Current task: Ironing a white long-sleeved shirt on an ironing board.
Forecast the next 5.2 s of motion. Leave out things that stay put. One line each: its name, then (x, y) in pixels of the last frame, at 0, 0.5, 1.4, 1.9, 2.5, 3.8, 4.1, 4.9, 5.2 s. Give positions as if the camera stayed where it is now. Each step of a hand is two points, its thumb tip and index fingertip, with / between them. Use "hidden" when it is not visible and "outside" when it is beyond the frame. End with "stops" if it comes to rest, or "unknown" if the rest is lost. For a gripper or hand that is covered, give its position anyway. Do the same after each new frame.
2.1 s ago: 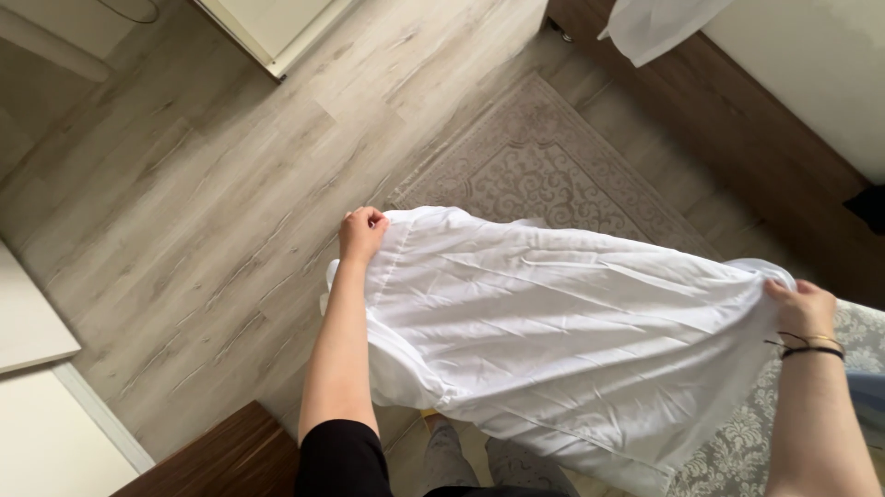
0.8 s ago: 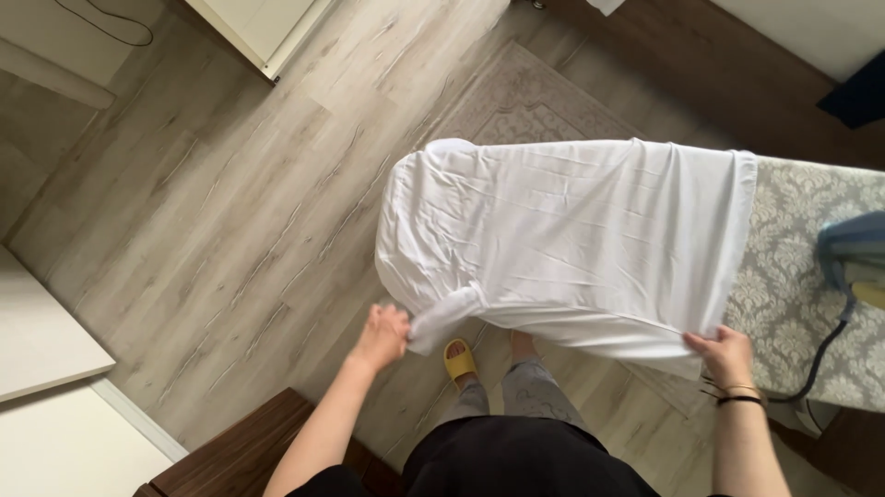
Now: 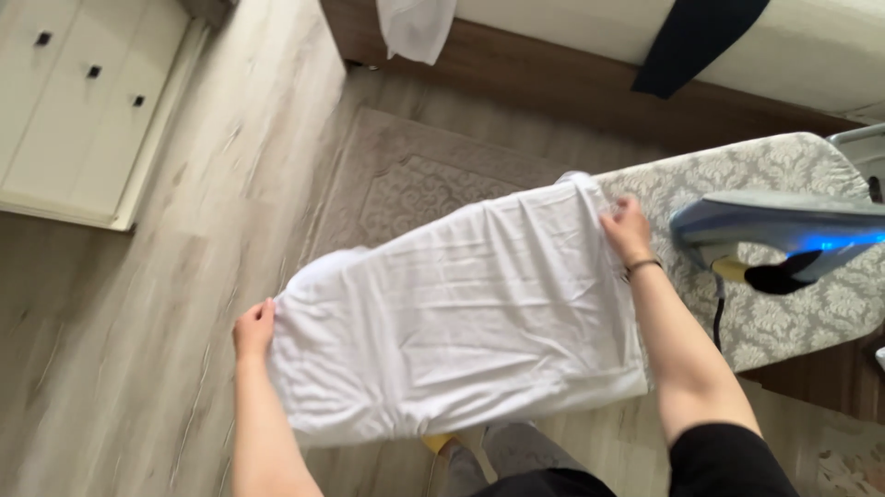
white shirt: (463, 318) (470, 335) (490, 271) (467, 267) (476, 273) (445, 313) (431, 313) (451, 283) (458, 283)
left hand: (268, 297)/(263, 298) (271, 284)/(264, 292) (343, 353)/(339, 341) (447, 381)/(447, 358) (432, 404)/(431, 405) (496, 314)/(480, 272) (504, 326)/(491, 285) (496, 333)/(485, 297) (520, 348)/(512, 312)
right hand: (600, 213)/(619, 201) (631, 176)/(641, 183) (634, 294)/(646, 310) (623, 325)/(632, 336) (620, 352)/(639, 356) (610, 177)/(622, 181) (531, 193)/(537, 177) (519, 258)/(539, 226) (628, 290)/(660, 274)

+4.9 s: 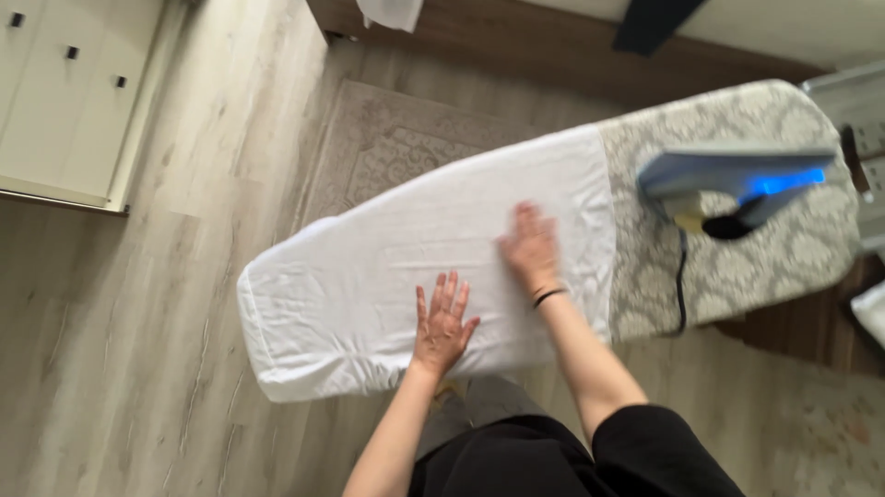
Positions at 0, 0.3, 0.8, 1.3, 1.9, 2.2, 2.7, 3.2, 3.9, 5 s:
white shirt: (440, 269) (447, 269) (447, 269) (447, 269) (475, 245) (467, 242) (468, 243) (464, 255) (457, 267) (446, 261)
blue steam iron: (733, 186) (733, 186) (691, 227) (484, 346) (174, 427) (208, 431) (178, 402) (212, 395) (223, 348) (201, 432)
left hand: (478, 318)/(464, 283) (502, 332)/(491, 296) (618, 337)/(612, 294) (472, 317)/(460, 292) (257, 393)/(253, 400) (274, 385)/(273, 394) (277, 388)/(280, 393) stops
right hand: (499, 240)/(517, 206) (612, 264)/(644, 245) (669, 246)/(705, 224) (513, 300)/(534, 284) (236, 376)/(238, 344) (292, 380)/(280, 347) (246, 358)/(238, 332) (283, 354)/(279, 324) (274, 305)/(276, 278) (272, 379)/(265, 351)

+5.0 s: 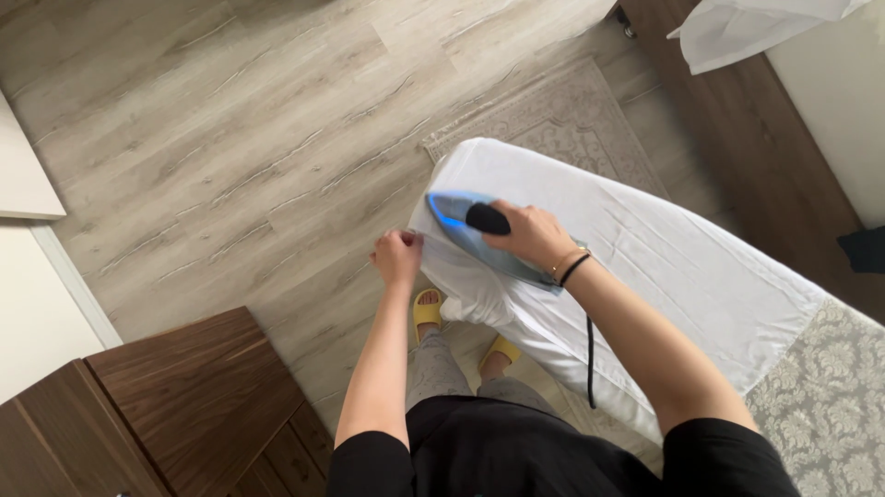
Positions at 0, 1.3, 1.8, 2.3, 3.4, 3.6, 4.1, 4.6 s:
white shirt: (608, 269) (602, 272) (611, 273) (606, 272) (587, 270) stops
blue steam iron: (491, 235) (616, 353) (481, 250) (528, 263) (613, 278) (619, 211) (666, 242) (657, 226)
left hand: (420, 234)/(415, 239) (416, 233)/(409, 237) (421, 235)/(412, 238) (417, 235)/(411, 242) (551, 290)/(538, 238) stops
right hand: (488, 235)/(496, 207) (609, 367)/(613, 334) (472, 252)/(482, 229) (520, 263)/(529, 240) (617, 280)/(634, 260) (627, 205)/(644, 189) (674, 245)/(685, 221) (662, 221)/(679, 203)

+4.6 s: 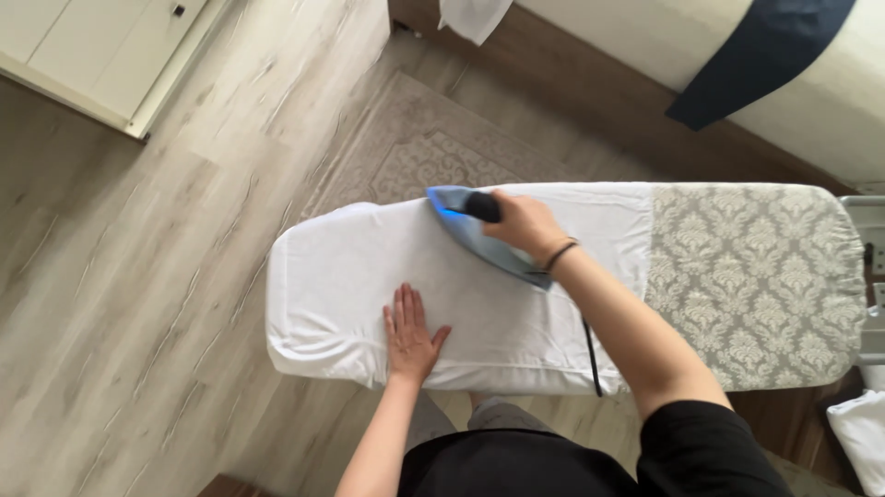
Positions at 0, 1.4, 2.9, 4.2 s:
blue steam iron: (484, 232) (620, 301) (475, 352) (630, 368)
left hand: (450, 325)/(412, 289) (450, 324)/(434, 286) (384, 318)/(383, 291) (490, 326)/(504, 301)
right hand: (483, 226)/(488, 203) (626, 298)/(640, 275) (473, 371)/(468, 346) (632, 387)/(635, 362)

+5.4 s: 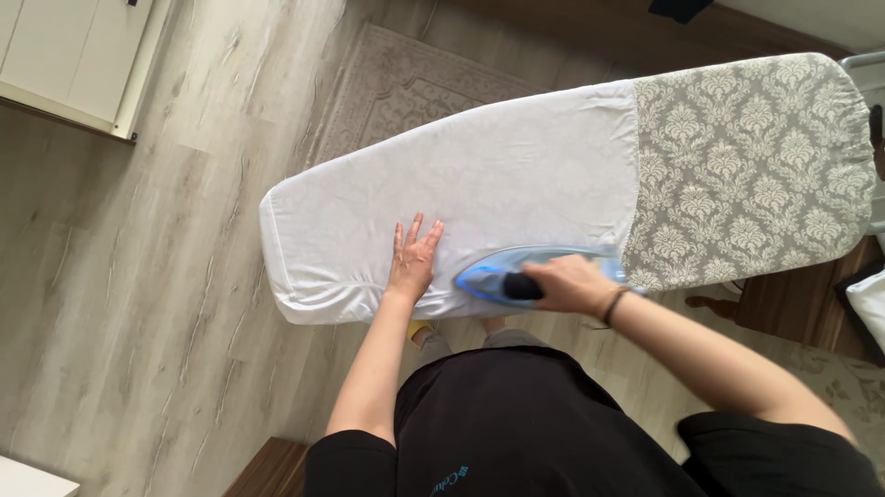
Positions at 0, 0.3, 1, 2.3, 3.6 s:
blue steam iron: (532, 279) (524, 282) (624, 238) (556, 203) (608, 102)
left hand: (419, 256)/(441, 224) (418, 255)/(440, 223) (487, 270)/(479, 230) (482, 255)/(466, 222) (481, 249)/(459, 215)
right hand: (534, 301)/(528, 278) (520, 304)/(517, 279) (630, 233)/(653, 228) (564, 207)/(578, 189) (618, 102)/(614, 76)

